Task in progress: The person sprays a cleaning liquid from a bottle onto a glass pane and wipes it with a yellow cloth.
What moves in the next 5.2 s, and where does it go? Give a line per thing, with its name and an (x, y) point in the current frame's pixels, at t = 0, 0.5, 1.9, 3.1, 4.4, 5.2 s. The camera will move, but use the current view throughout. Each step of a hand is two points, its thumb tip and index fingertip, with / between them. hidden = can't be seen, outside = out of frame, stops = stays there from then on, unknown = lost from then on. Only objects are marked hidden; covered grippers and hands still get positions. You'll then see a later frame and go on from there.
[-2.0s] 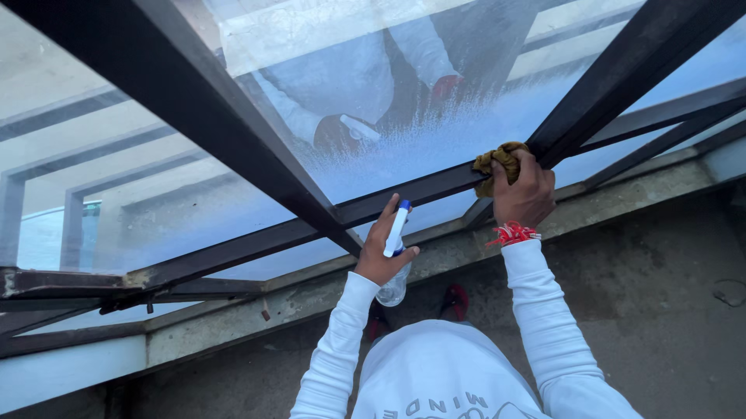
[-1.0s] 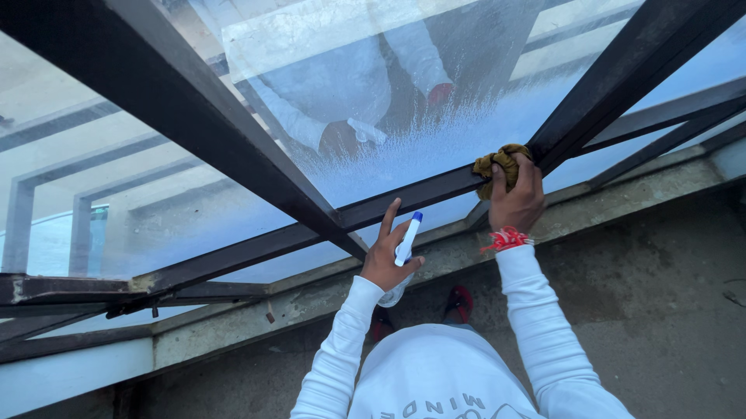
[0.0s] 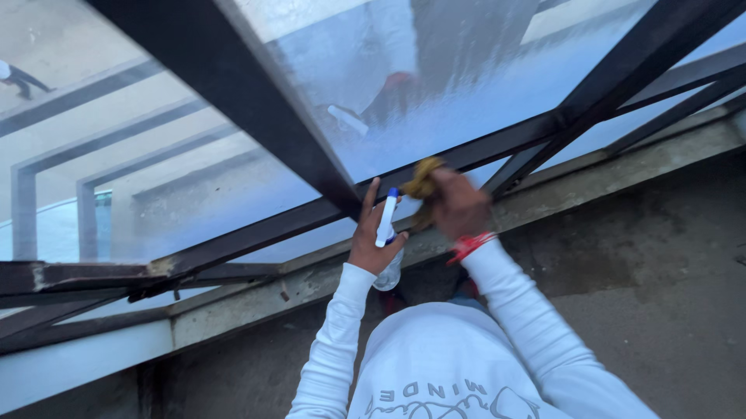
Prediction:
clear spray bottle with white and blue nozzle: (387, 240) (326, 254) (357, 256) (316, 271) (313, 274) (295, 263)
yellow cloth: (423, 183) (416, 195) (433, 190) (398, 210) (363, 172) (331, 48)
left hand: (406, 235)/(398, 196) (340, 251)/(329, 218) (372, 250)/(352, 216) (331, 270)/(313, 236) (327, 278)/(316, 241) (315, 258)/(297, 216)
right hand: (442, 192)/(437, 173) (413, 207)/(432, 187) (430, 190)/(452, 176) (396, 211)/(408, 205) (324, 202)/(336, 166) (281, 141)/(295, 90)

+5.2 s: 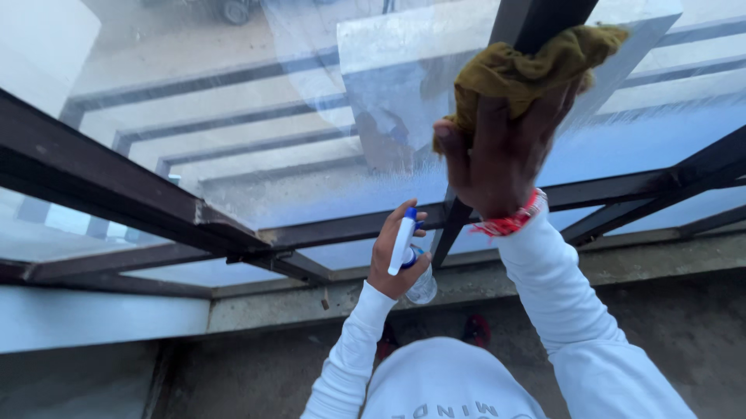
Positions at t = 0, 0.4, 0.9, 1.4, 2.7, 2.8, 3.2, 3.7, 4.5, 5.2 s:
clear spray bottle with white and blue nozzle: (410, 256) (394, 269) (399, 277) (400, 285) (400, 286) (400, 288) (401, 283) (401, 289) (411, 283) (390, 298)
yellow cloth: (525, 72) (473, 192) (509, 122) (500, 47) (481, 111) (489, 111) (516, 108) (522, 157) (550, 72) (503, 48)
left hand: (427, 255)/(421, 214) (411, 266)/(405, 228) (415, 274)/(408, 235) (415, 282)/(407, 242) (417, 282)/(407, 243) (416, 285)/(406, 245) (418, 279)/(409, 240) (418, 284)/(407, 245) (427, 283)/(421, 242) (405, 293)/(395, 254)
right hand: (445, 143)/(483, 101) (439, 216)/(450, 200) (467, 154)/(466, 146) (501, 99)/(497, 82) (488, 124)/(509, 83) (497, 101)/(600, 47) (478, 113)/(546, 84) (523, 153)/(562, 119) (468, 140)/(514, 55) (468, 114)/(477, 51)

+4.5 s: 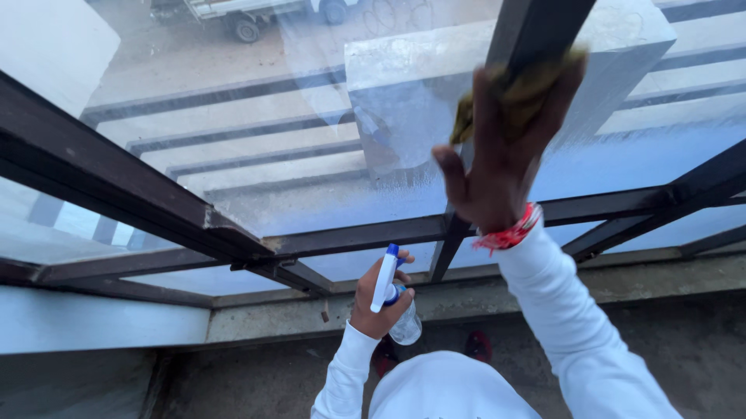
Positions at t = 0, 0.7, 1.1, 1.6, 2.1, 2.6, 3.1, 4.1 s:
clear spray bottle with white and blue nozzle: (394, 294) (373, 308) (372, 303) (384, 288) (375, 266) (362, 267) (335, 271) (333, 278)
yellow cloth: (519, 93) (477, 69) (482, 122) (500, 81) (534, 71) (441, 222) (365, 241) (408, 240)
left hand: (410, 294)/(405, 254) (389, 304)/(380, 265) (389, 300)/(380, 261) (399, 281)/(387, 243) (391, 262)/(382, 233) (379, 266)/(375, 233) (352, 268)/(346, 237) (349, 272)/(343, 244)
right hand: (442, 156)/(486, 77) (446, 130)/(453, 71) (434, 173)/(445, 134) (454, 136)/(451, 96) (481, 155)/(478, 129) (414, 247)/(424, 226) (360, 274)/(365, 251) (393, 263)/(400, 233)

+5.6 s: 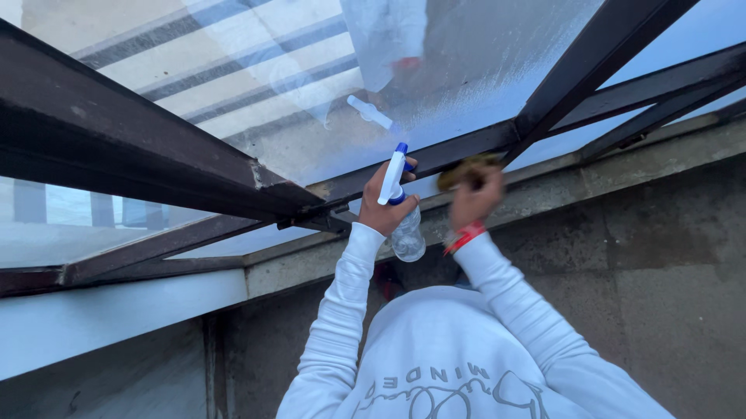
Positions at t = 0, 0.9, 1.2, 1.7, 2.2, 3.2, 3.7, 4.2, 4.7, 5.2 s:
clear spray bottle with white and blue nozzle: (399, 201) (338, 260) (331, 259) (307, 264) (305, 264) (306, 265) (303, 272) (297, 275) (300, 271) (328, 251)
yellow cloth: (466, 173) (464, 166) (372, 194) (357, 196) (382, 200) (354, 203) (353, 195) (353, 172) (427, 156) (460, 155)
left hand: (418, 198)/(412, 162) (354, 257)/(347, 222) (348, 259)/(343, 225) (324, 264)/(318, 228) (324, 263)/(319, 227) (324, 266)/(319, 228) (324, 273)/(318, 237) (316, 274)/(311, 240) (320, 270)/(313, 237) (348, 252)/(347, 218)
right hand: (464, 169)/(472, 168) (469, 161)/(475, 167) (378, 196)/(387, 194) (360, 202)/(365, 197) (404, 193)/(403, 185) (376, 193)/(366, 183) (359, 191)/(352, 184) (360, 186)/(352, 172) (416, 179)/(426, 154) (452, 174)/(469, 143)

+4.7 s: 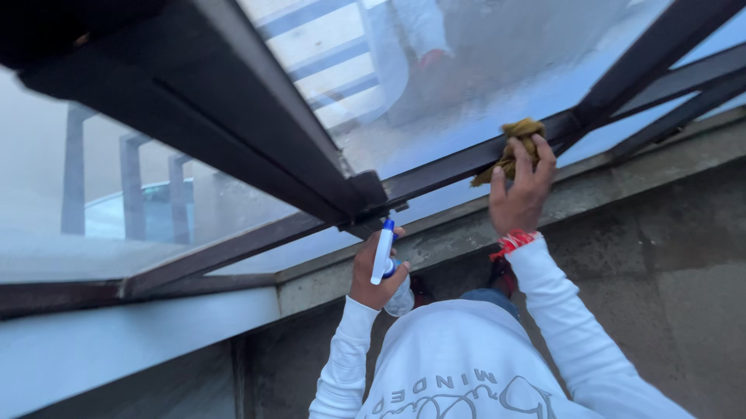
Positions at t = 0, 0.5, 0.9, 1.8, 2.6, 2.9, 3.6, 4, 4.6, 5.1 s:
clear spray bottle with white and blue nozzle: (388, 265) (420, 244) (459, 195) (481, 186) (486, 189) (534, 189) (621, 167) (625, 161) (612, 168) (650, 163)
yellow cloth: (514, 147) (546, 145) (527, 163) (618, 131) (717, 92) (656, 109) outside (687, 94) (709, 85) outside
left hand: (406, 265)/(400, 232) (439, 245)/(438, 210) (478, 198)/(478, 160) (497, 186)/(494, 151) (503, 186)/(497, 155) (544, 187)/(551, 149) (634, 165)/(641, 120) (631, 164)/(637, 126) (624, 168)/(627, 125) (661, 160)/(667, 123)
right hand: (501, 171)/(514, 145) (535, 165)/(557, 132) (532, 177)/(540, 154) (610, 142)/(633, 119) (697, 100)/(735, 80) (657, 125)/(674, 99) outside (688, 100)/(706, 81) (713, 92)/(733, 72) outside

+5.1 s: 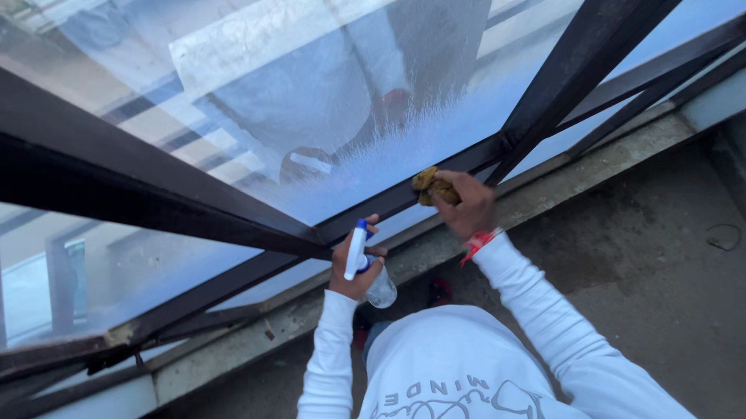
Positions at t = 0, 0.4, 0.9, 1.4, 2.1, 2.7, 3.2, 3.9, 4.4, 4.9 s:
clear spray bottle with white and blue nozzle: (366, 264) (371, 267) (373, 270) (368, 268) (346, 279) (329, 286) stops
yellow cloth: (432, 186) (428, 190) (434, 189) (398, 213) (438, 179) (371, 222) (383, 218) (382, 208) (372, 228) (382, 216)
left hand: (379, 258)/(373, 226) (385, 262)/(378, 228) (388, 264)/(381, 232) (383, 261)/(375, 227) (361, 274)/(346, 238) (341, 276)/(320, 251) (339, 282)/(325, 250) (346, 282)/(329, 248) stops
right hand: (438, 191)/(443, 174) (430, 190)/(439, 174) (431, 190)/(440, 175) (403, 221)/(401, 202) (432, 183)/(440, 168) (380, 230)/(375, 210) (384, 224)/(377, 206) (379, 220)/(378, 203) (376, 236)/(371, 219) (387, 224)/(380, 207)

